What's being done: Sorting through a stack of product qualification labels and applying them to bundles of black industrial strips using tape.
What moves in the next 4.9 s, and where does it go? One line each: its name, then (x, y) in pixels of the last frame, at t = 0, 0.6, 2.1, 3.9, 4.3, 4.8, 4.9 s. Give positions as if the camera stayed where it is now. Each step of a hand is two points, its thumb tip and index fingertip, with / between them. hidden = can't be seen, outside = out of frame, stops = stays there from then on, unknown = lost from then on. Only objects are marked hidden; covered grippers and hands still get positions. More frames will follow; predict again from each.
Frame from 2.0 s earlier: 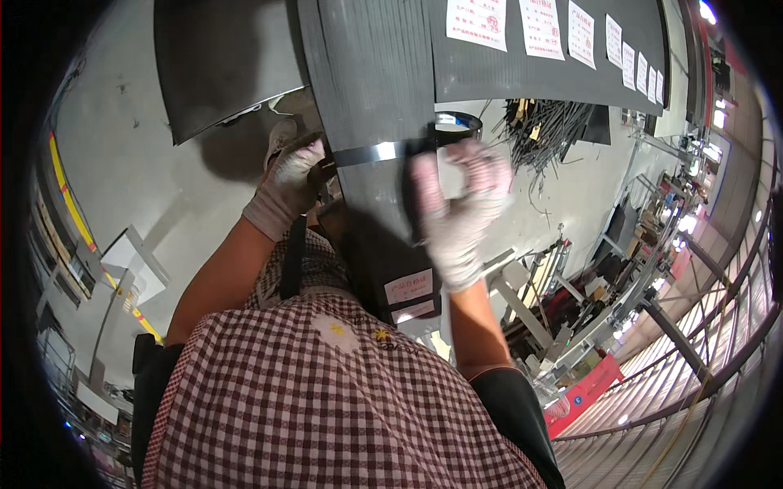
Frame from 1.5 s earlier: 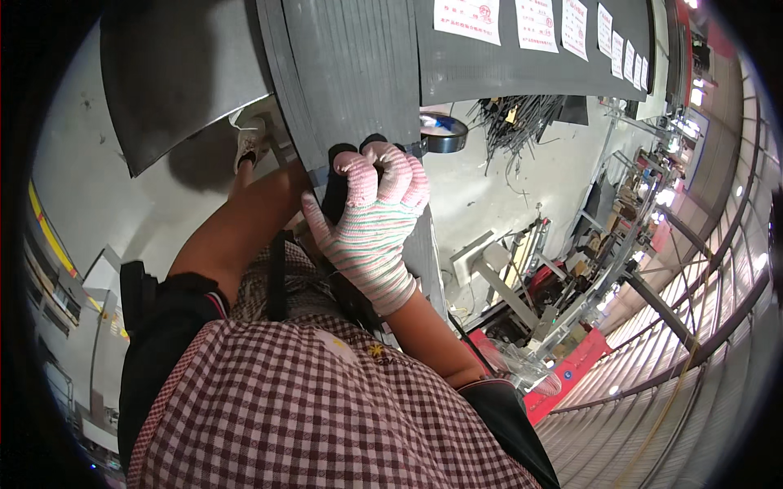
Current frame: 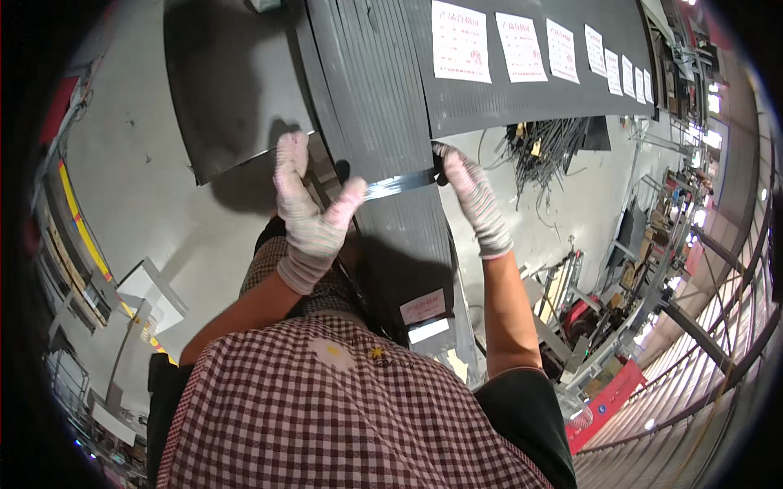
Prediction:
roll of black tape: (440, 164) hidden (514, 27) stops
bundle of long black strips: (385, 147) (383, 142) (318, 131) (368, 167) (363, 169) (370, 156) (374, 154)
left hand: (358, 175)/(324, 135) (349, 166)/(326, 147) (294, 187)/(285, 170) (347, 191)/(314, 167) (337, 186)/(324, 167) (328, 144)/(326, 130) (338, 152)/(332, 138)
right hand: (437, 156)/(422, 156) (401, 185)/(423, 151) (360, 197)/(379, 158) (395, 126)/(391, 111) (410, 195)/(414, 172) (404, 190)/(408, 170) (409, 185)/(414, 167)

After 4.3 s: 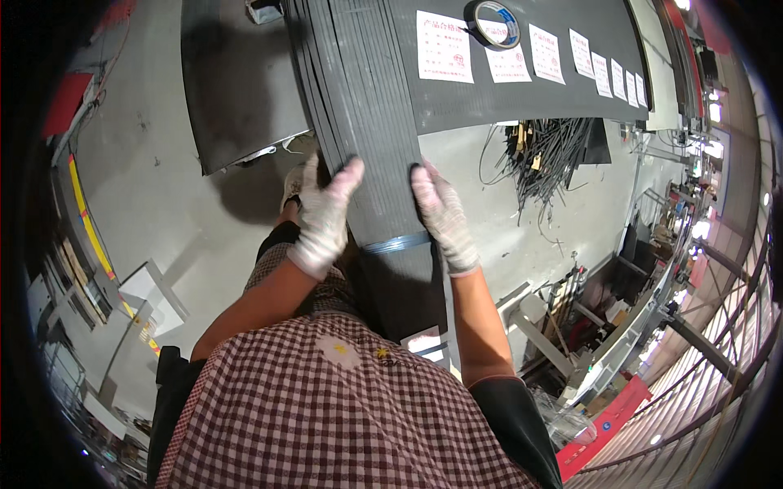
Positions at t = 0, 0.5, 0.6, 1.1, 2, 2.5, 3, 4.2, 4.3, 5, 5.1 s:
bundle of long black strips: (377, 153) (384, 139) (388, 138) (393, 138) (402, 128) (409, 129) (402, 135) (390, 142) (392, 147) (391, 150) (394, 154)
left hand: (352, 165)/(340, 151) (347, 123)/(344, 115) (356, 130)/(349, 123) (386, 169)/(365, 148) (383, 165)/(359, 142) (384, 130)/(354, 109) (380, 145)/(346, 121) (366, 106)/(366, 108) (363, 104)/(367, 107) (384, 218)/(379, 194) (386, 217)/(378, 185)
right hand: (420, 178)/(424, 161) (416, 170)/(418, 158) (420, 166)/(424, 156) (419, 175)/(420, 155) (429, 166)/(435, 149) (440, 163)/(447, 142) (435, 167)/(440, 148) (430, 179)/(432, 163) (435, 174)/(432, 159) (423, 176)/(428, 160) (420, 174)/(426, 157)

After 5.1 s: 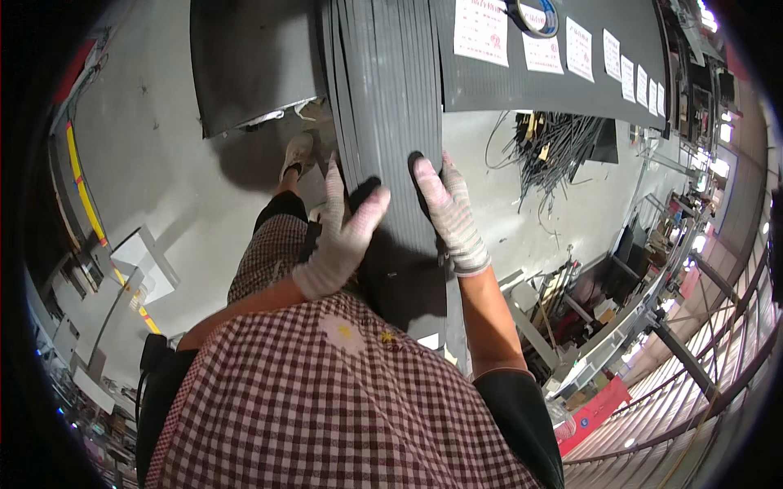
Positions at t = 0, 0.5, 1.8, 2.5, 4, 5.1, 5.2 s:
bundle of long black strips: (391, 141) (388, 144) (393, 111) (386, 158) (388, 164) (392, 168) (394, 172)
left hand: (378, 206)/(372, 172) (360, 188)/(349, 161) (354, 95)/(356, 94) (364, 195)/(335, 160) (341, 117)/(339, 105) (361, 127)/(328, 100) (358, 119)/(325, 94)
right hand: (417, 165)/(426, 145) (423, 168)/(426, 150) (418, 174)/(432, 147) (410, 195)/(432, 161) (432, 157)/(434, 133) (425, 148)/(435, 132) (431, 147)/(433, 132)

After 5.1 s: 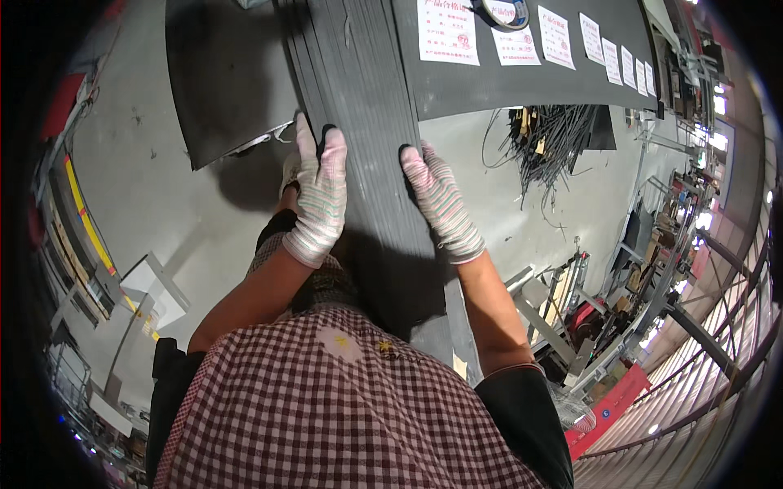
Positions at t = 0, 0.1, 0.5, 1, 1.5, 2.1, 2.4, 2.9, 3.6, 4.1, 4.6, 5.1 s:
roll of black tape: (503, 10) (503, 10) (503, 10) (513, 5) (468, 121) (465, 158) (439, 138) (455, 160) (363, 184) hidden hidden hidden
bundle of long black strips: (374, 183) (376, 187) (388, 180) (391, 153) (378, 202) (378, 202) (378, 202) (373, 177) (376, 235) (382, 219) (382, 221) (379, 214)
left hand: (337, 147)/(305, 122) (332, 140)/(302, 117) (341, 130)/(324, 112) (354, 109)/(324, 92) (329, 163)/(287, 118) (285, 193)/(287, 200) (316, 158)/(321, 149) (345, 139)/(360, 132) (351, 177)/(351, 153) (364, 182)/(374, 170) (357, 180)/(371, 168) (357, 176)/(357, 165)
right hand: (404, 160)/(417, 141) (409, 158)/(414, 142) (419, 159)/(418, 142) (514, 41)/(518, 22) (471, 160)/(481, 138) (416, 161)/(446, 148) (408, 161)/(438, 146) (333, 205)/(354, 169) (339, 225)/(367, 156) (420, 151)/(425, 147) (407, 143)/(414, 144) (427, 150)/(442, 144)

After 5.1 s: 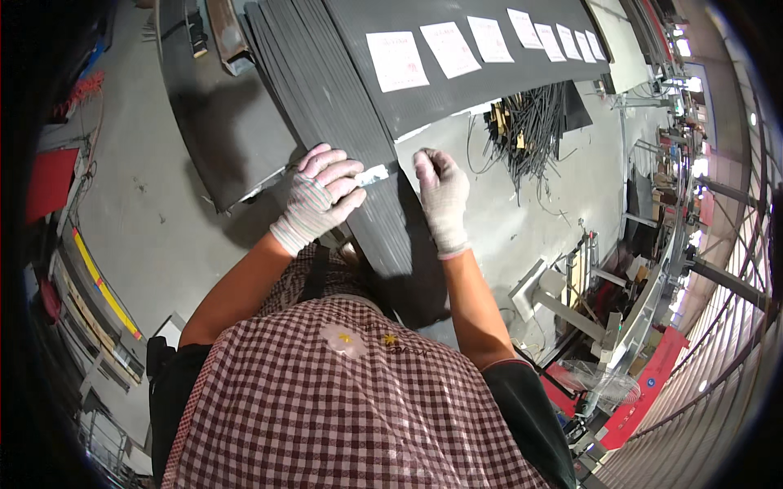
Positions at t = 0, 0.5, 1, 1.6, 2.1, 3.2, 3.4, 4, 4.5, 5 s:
roll of black tape: hidden (421, 180) (437, 217) (411, 162) (416, 174) (414, 183) (439, 176) (411, 168) (392, 166) (421, 189)
bundle of long black strips: (382, 220) (357, 169) (373, 208) (378, 222) (384, 243) (398, 262) (396, 270) (395, 280) (396, 286) (380, 289)
rusty metal bar: (226, 32) outside outside hidden hidden hidden hidden hidden hidden hidden
left hand: (358, 192)/(356, 183) (246, 7)/(210, 6) outside (344, 206)/(323, 192) (330, 178)/(300, 161) (331, 182)/(304, 171) (334, 183)/(302, 170) (312, 169)/(288, 164) (302, 168)/(281, 159) (294, 212)/(267, 180)
right hand: (409, 160)/(421, 154) (347, 224)/(395, 164) (362, 256)/(410, 208) (402, 176)/(400, 169) (392, 187)/(399, 169) (382, 206)/(410, 178) (374, 235)/(421, 176) (393, 186)/(407, 169) (359, 183)/(385, 170) (434, 218)/(410, 178)

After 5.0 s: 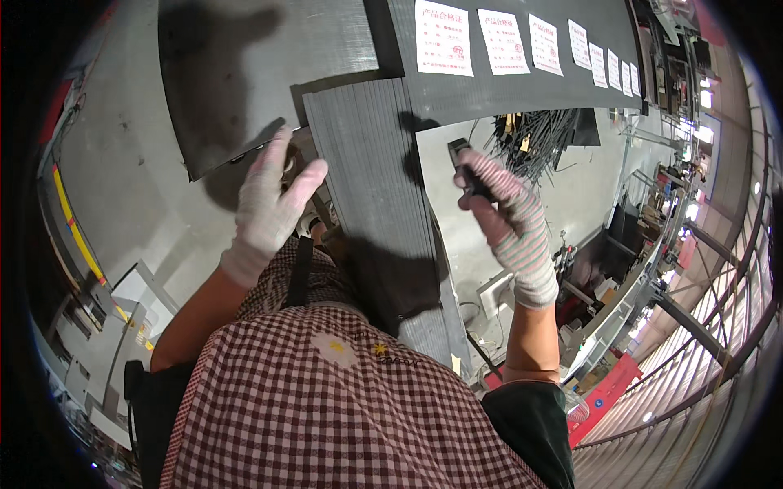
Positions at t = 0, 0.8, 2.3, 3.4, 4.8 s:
roll of black tape: (469, 170) (436, 139) hidden (489, 274) hidden
bundle of long black strips: (394, 263) (394, 263) (407, 246) (412, 211) outside
left hand: (326, 163)/(299, 124) (326, 168)/(327, 148) (378, 170)/(400, 145) (379, 104)/(394, 107) (388, 171)/(387, 139)
right hand: (472, 201)/(464, 157) (405, 170)/(432, 152) (453, 156)/(449, 144) (458, 310)/(470, 270) (484, 219)/(481, 225)

